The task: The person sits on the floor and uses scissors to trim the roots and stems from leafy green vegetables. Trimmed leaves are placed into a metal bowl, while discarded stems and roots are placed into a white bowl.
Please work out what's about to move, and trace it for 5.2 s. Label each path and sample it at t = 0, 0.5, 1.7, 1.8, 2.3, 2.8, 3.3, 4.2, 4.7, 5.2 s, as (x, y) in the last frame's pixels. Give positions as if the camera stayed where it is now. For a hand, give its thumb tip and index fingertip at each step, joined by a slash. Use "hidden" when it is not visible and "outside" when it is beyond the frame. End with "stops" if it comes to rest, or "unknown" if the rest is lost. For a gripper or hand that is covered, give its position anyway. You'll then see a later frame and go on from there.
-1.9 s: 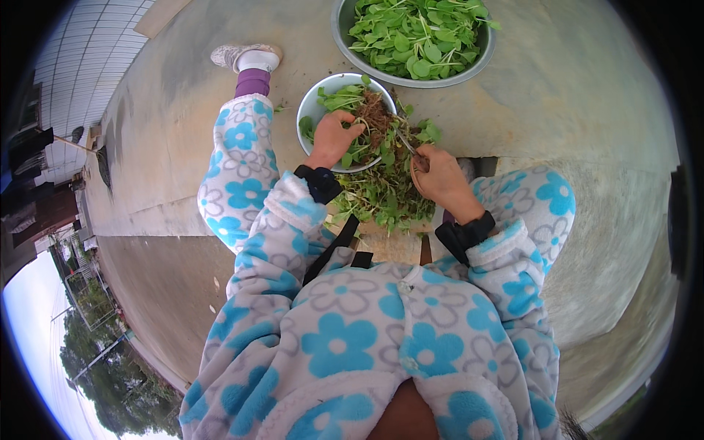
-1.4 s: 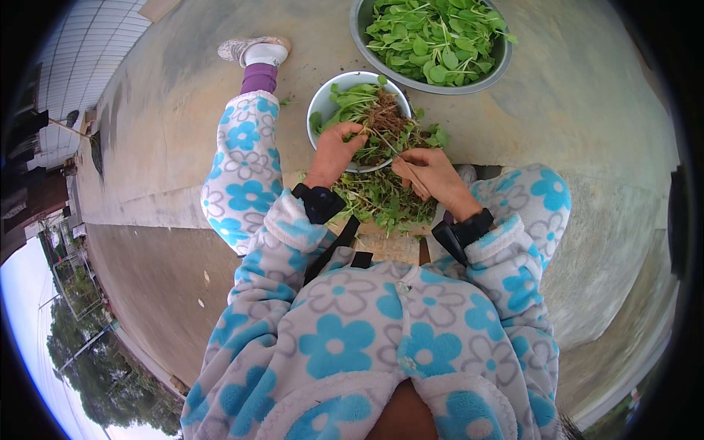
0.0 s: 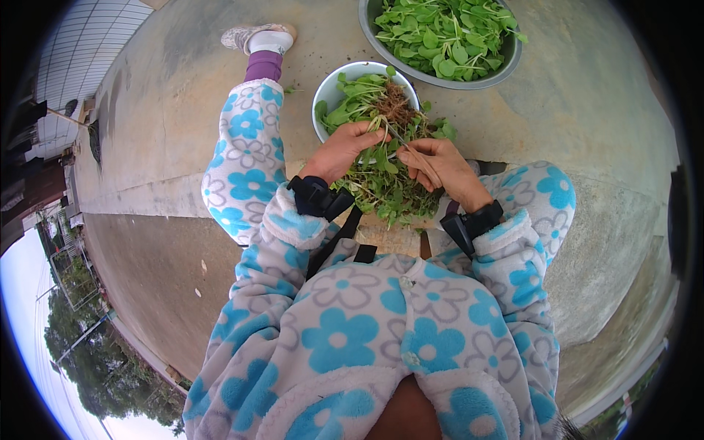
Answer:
pink-handled scissors: (409, 150) (408, 152) (426, 142) (429, 140) (441, 140) (434, 146) (417, 154) (428, 141) (410, 129) (476, 62)
leafy green sprig: (377, 136) (380, 142) (356, 120) (355, 117) hidden hidden hidden hidden hidden hidden
leafy green sprig: hidden hidden hidden hidden hidden (383, 124) (388, 135) (389, 139) (399, 144) (455, 57)
left hand: (383, 132)/(389, 138) (388, 138)/(392, 145) (350, 101)/(360, 100) (352, 93)/(361, 92) (397, 67)/(391, 71) (388, 132)/(376, 136) (388, 143)/(378, 151) (388, 130)/(388, 141) (397, 160)/(393, 162) (381, 159)/(373, 156)
right hand: (401, 151)/(401, 162) (399, 153)/(403, 165) (418, 142)/(417, 154) (421, 140)/(420, 152) (435, 139)/(434, 155) (426, 146)/(428, 161) (409, 152)/(412, 167) (417, 148)/(419, 146) (407, 143)/(407, 128) (459, 67)/(464, 56)

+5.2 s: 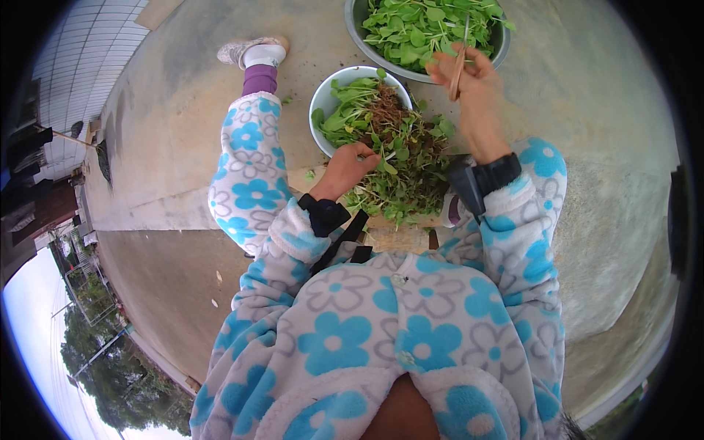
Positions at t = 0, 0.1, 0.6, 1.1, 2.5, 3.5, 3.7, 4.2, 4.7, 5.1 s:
pink-handled scissors: (461, 55) (477, 36) (410, 170) (402, 168) (436, 162) (455, 134) (458, 120) (355, 127) (339, 125) (341, 125)
left hand: (380, 161)/(372, 159) (384, 156)/(374, 154) (376, 150)/(376, 151) (378, 156)/(381, 158) (391, 76)/(383, 71) (398, 209)/(400, 197) (394, 156)/(395, 149) (341, 113)/(363, 119) (326, 112)/(348, 119) (329, 113)/(351, 121)
right hand: (444, 63)/(449, 50) (463, 35)/(465, 28) (399, 171)/(410, 186) (397, 170)/(405, 186) (427, 160)/(426, 178) (448, 130)/(441, 142) (449, 118)/(450, 136) (410, 71)/(407, 71) (427, 65)/(416, 68) (424, 68)/(422, 68)

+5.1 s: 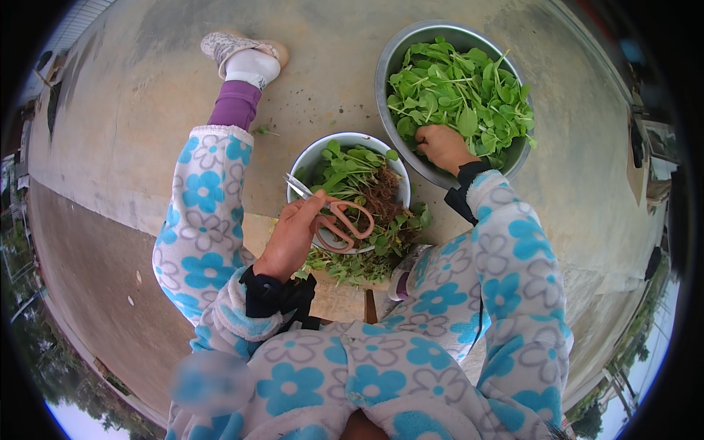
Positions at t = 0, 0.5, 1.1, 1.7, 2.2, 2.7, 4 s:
pink-handled scissors: (329, 209) (330, 211) (333, 211) (333, 210) (335, 212) (342, 213) (342, 215)
thin-stemmed green sprig: hidden hidden hidden hidden (468, 159) (458, 187) (500, 192)
left hand: (320, 192)/(340, 204) (321, 194)/(342, 206) (325, 195)/(342, 204) (326, 196)/(342, 204) (329, 195)/(346, 208) (338, 197)/(352, 210) (339, 199)/(353, 210)
right hand: (426, 147)/(422, 144) (427, 148)/(424, 142) (442, 139)/(443, 139) (437, 136)/(438, 136) (469, 149)/(472, 149) (462, 191)/(459, 190) (502, 166)/(496, 170)

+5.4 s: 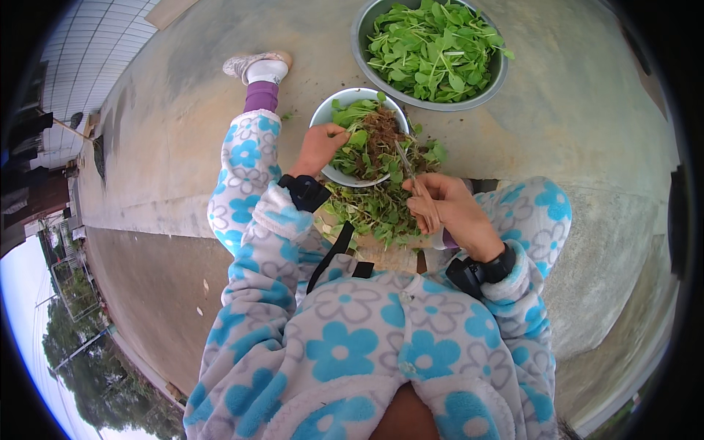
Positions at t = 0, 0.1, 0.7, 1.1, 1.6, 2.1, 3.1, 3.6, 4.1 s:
pink-handled scissors: (415, 183) (411, 183) (399, 189) (404, 194) (432, 178) (429, 172) (465, 119) (342, 139) (329, 147)
leafy green sprig: (355, 136) (355, 136) (373, 168) (381, 173) (375, 177) (387, 39) hidden hidden hidden
left hand: (347, 137)/(343, 133) (348, 138)/(345, 138) (370, 174)/(369, 174) (380, 179)/(380, 182) (372, 170)/(375, 169) (384, 29)/(391, 32) (394, 106)/(399, 119) (327, 123)/(344, 131) (316, 134)/(335, 142)
right hand: (409, 197)/(407, 189) (404, 197)/(401, 190) (390, 188)/(399, 205) (393, 194)/(404, 212) (422, 179)/(420, 181) (422, 176)/(419, 176) (454, 136)/(457, 125) (429, 30)/(428, 22) (428, 26)/(428, 24)

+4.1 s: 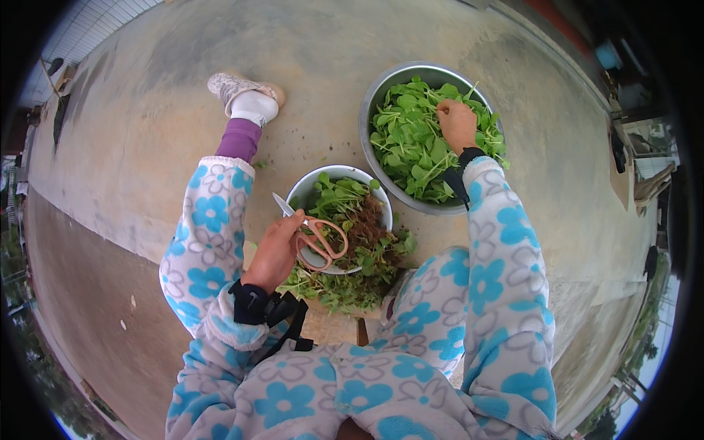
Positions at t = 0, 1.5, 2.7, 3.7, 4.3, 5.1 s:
pink-handled scissors: (308, 230) (308, 225) (335, 248) (411, 283) (392, 283) (370, 281)
bunch of rooted greens: hidden hidden hidden (334, 190) (340, 190) (342, 239)
left hand: (297, 211)/(315, 224) (299, 210)/(314, 223) (330, 231)/(342, 245) (323, 202)/(336, 192) (334, 202)/(329, 196) (338, 244)/(336, 237)
right hand: (438, 111)/(438, 109) (417, 137)/(434, 110) (520, 307)/(512, 282) (401, 295)/(400, 281) (382, 296)/(380, 280) (369, 279)/(358, 286)

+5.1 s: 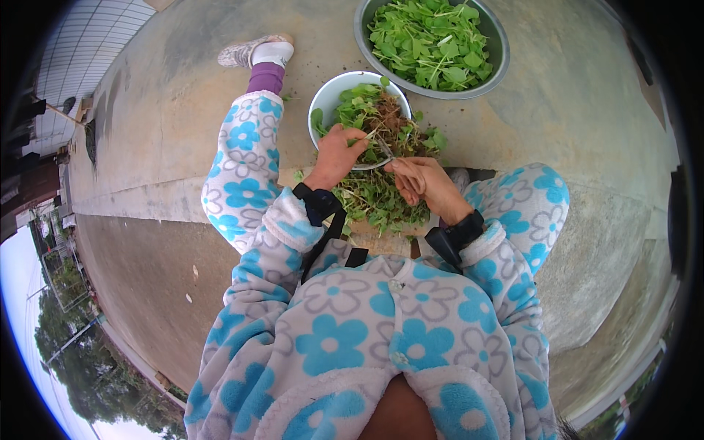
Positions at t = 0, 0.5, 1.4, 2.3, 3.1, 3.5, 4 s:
pink-handled scissors: (397, 165) (401, 166) (426, 188) (404, 180) (390, 182) (393, 175) (408, 174)
bunch of rooted greens: (368, 137) (373, 143) (397, 167) (369, 152) (367, 152) (370, 147) (369, 146)
left hand: (365, 143)/(363, 137) (366, 148)/(366, 136) (399, 172)/(389, 173) (361, 149)/(353, 157) (364, 156)/(355, 160) (366, 150)/(360, 156) (363, 150)/(362, 157)
right hand: (394, 160)/(388, 174) (392, 159)/(401, 180) (418, 182)/(418, 195) (402, 177)/(397, 192) (382, 180)/(392, 190) (384, 176)/(392, 185) (401, 171)/(401, 186)

